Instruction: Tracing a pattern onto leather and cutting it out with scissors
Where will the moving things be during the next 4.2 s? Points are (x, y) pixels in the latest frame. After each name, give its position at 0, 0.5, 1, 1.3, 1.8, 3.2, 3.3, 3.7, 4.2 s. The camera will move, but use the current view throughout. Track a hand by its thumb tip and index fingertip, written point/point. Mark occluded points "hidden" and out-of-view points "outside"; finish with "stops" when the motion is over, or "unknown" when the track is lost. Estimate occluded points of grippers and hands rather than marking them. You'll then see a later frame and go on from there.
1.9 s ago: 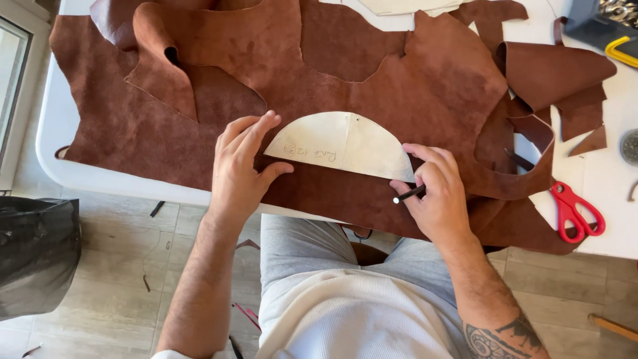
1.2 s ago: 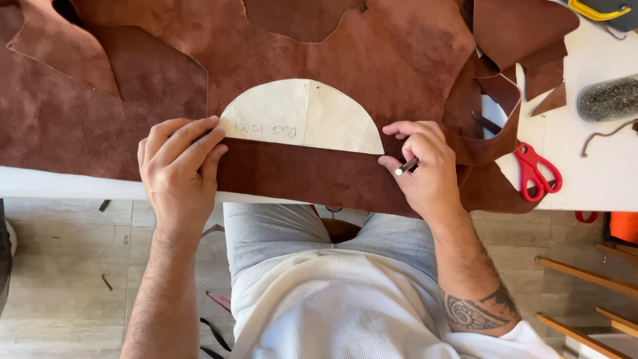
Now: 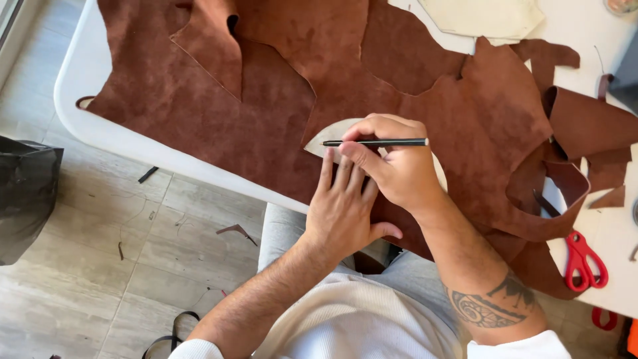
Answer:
black pen with white end: (376, 143) (343, 136) (338, 144) (343, 141) (345, 140) (368, 129) (358, 131) (378, 120) (399, 120)
left hand: (404, 241)/(380, 160) (402, 238)/(373, 165) (398, 229)/(373, 167) (400, 231)/(373, 164) (400, 233)/(374, 164) (408, 231)/(383, 155) stops
right hand: (342, 146)/(347, 140) (322, 135)/(320, 135) (317, 140)/(316, 141) (321, 137)/(318, 138) (323, 136)/(321, 139) (350, 121)/(345, 127) (340, 124)/(337, 129) (358, 114)/(356, 120) (382, 114)/(377, 116)

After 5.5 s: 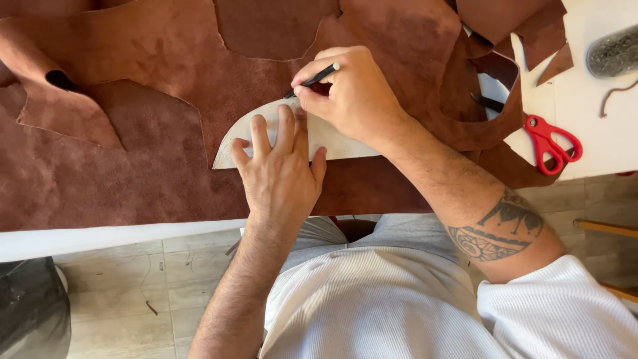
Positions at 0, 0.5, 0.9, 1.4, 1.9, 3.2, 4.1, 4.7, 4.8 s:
black pen with white end: (314, 79) (328, 80) (342, 84) (355, 90) (369, 102) (390, 107) (403, 119) (413, 124) (411, 125)
left hand: (321, 148)/(296, 113) (324, 144)/(307, 107) (327, 150)/(315, 112) (337, 148)/(329, 122) (354, 145)/(345, 118) (366, 149)/(344, 119) (370, 148)/(356, 125) stops
right hand: (301, 85)/(295, 89) (320, 87)/(317, 89) (331, 93)/(330, 95) (348, 97)/(347, 100) (365, 107)/(363, 110) (374, 120)/(370, 124) (385, 133)/(380, 136) (388, 139)/(383, 141) (389, 142)/(386, 145)

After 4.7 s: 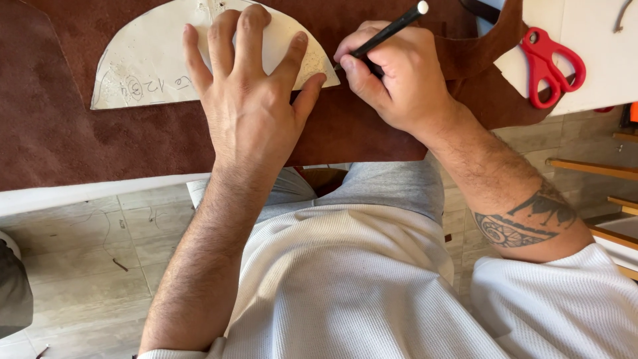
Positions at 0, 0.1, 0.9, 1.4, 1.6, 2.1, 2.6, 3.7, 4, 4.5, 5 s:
cream half-round pattern template: (214, 52) (214, 52) (214, 52) (214, 52) (214, 52) (226, 60) (254, 57) outside outside stops
black pen with white end: (381, 36) (378, 38) (391, 42) (402, 62) outside outside stops
red-handled scissors: (535, 43) (535, 43) (535, 43) (535, 43) (535, 43) (530, 50) (594, 81) (440, 216) (433, 212) (423, 236) (394, 223)
irregular reddish-brown suede piece: (319, 12) (319, 12) (319, 12) (319, 12) (319, 12) (319, 12) (319, 12) (319, 12) (319, 12) outside (226, 146)
left hand: (323, 73)/(299, 37) (322, 73)/(299, 37) (323, 71)/(299, 36) (334, 86)/(311, 15) (319, 97)/(314, 23) (270, 104)/(295, 33) (263, 101)/outside outside (453, 61)/outside (281, 84)/(281, 109) (313, 204)/(310, 198)
right hand: (341, 55)/(339, 61) (343, 60)/(342, 68) (350, 63)/(349, 74) (420, 82)/(425, 79) outside (539, 84)/(556, 46) (574, 138)/(587, 92) (426, 233)/(429, 206) (418, 219)/(418, 210) (450, 297)/(391, 227) (392, 250)/(385, 238)

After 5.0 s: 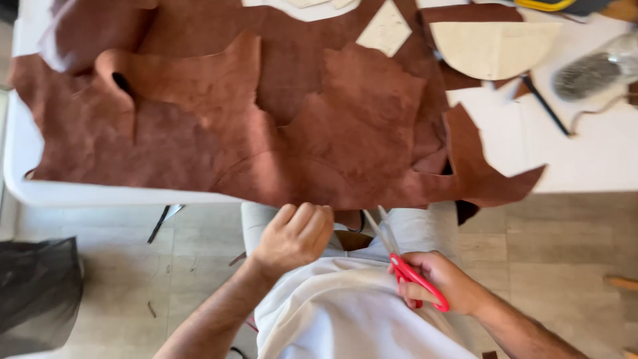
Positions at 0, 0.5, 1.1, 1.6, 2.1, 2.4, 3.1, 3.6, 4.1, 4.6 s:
red-handled scissors: (397, 260) (393, 261) (379, 239) (376, 236) (381, 245) (380, 247) (379, 238) (384, 239) (377, 240) (374, 227)
irregular reddish-brown suede piece: (289, 138) (294, 137) (295, 144) (292, 144) (296, 143) (297, 143) (297, 142) (303, 141) stops
left hand: (329, 212)/(328, 210) (346, 204)/(342, 233) (359, 211)/(358, 221) (361, 213)/(358, 227) (360, 214)/(358, 228) (362, 219)/(360, 231) (365, 222)/(362, 232) (350, 219)/(352, 226) (351, 209)/(328, 200) (348, 207)/(327, 202)
right hand: (395, 286)/(391, 278) (388, 288)/(387, 278) (371, 269)/(380, 267) (367, 258)/(378, 258) (370, 264)/(376, 256) (372, 267)/(377, 263) (366, 254)/(372, 249) (375, 258)/(381, 258) (366, 263)/(376, 262) (364, 246)/(373, 247)

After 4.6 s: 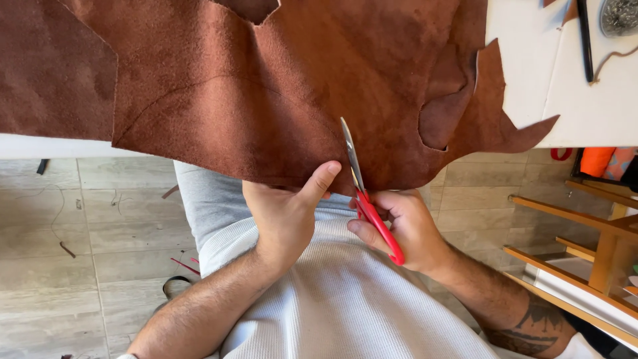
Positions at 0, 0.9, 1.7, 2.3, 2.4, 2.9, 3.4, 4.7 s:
red-handled scissors: (361, 193) (371, 204) (355, 184) (366, 186) (352, 176) (340, 175) (347, 180) (329, 187)
irregular reddish-brown suede piece: (264, 52) (273, 47) (236, 56) (243, 58) (242, 63) (239, 63) (236, 66) outside
left hand: (328, 167)/(299, 156) (324, 168)/(296, 163) (272, 147)/(281, 173) (300, 154)/(250, 124) (299, 155)/(247, 122) (294, 160)/(245, 122) (294, 162)/(250, 126) (287, 142)/(242, 116)
right hand: (349, 221)/(359, 218) (368, 247)/(381, 242) (356, 231)/(362, 230) (368, 232)/(383, 234) (355, 222)/(376, 227) (335, 218)/(359, 207) (339, 219)/(355, 204) (319, 229)/(319, 216)

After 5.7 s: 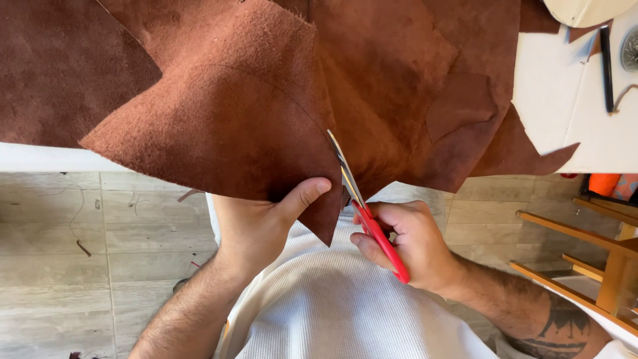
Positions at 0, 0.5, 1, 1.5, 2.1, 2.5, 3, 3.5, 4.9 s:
red-handled scissors: (361, 207) (360, 211) (354, 198) (354, 210) (351, 201) (355, 210) (348, 204) (351, 213) (351, 215)
irregular reddish-brown suede piece: (289, 45) (298, 46) (300, 47) (301, 55) (300, 64) (302, 70) (298, 75) (297, 82) (296, 92)
left hand: (320, 176)/(283, 150) (305, 163)/(231, 129) (304, 167)/(237, 136) (301, 172)/(244, 141) (303, 181)/(255, 156) (299, 186)/(245, 155) (305, 195)/(256, 160) (296, 201)/(247, 158) (275, 182)/(50, 123)
right hand: (353, 237)/(358, 230) (352, 243)/(354, 230) (346, 233)/(349, 220) (348, 243)/(352, 230) (337, 237)/(349, 225) (345, 238)/(350, 228) (334, 242)/(351, 233) (343, 240)/(350, 233) (341, 244)/(344, 233)

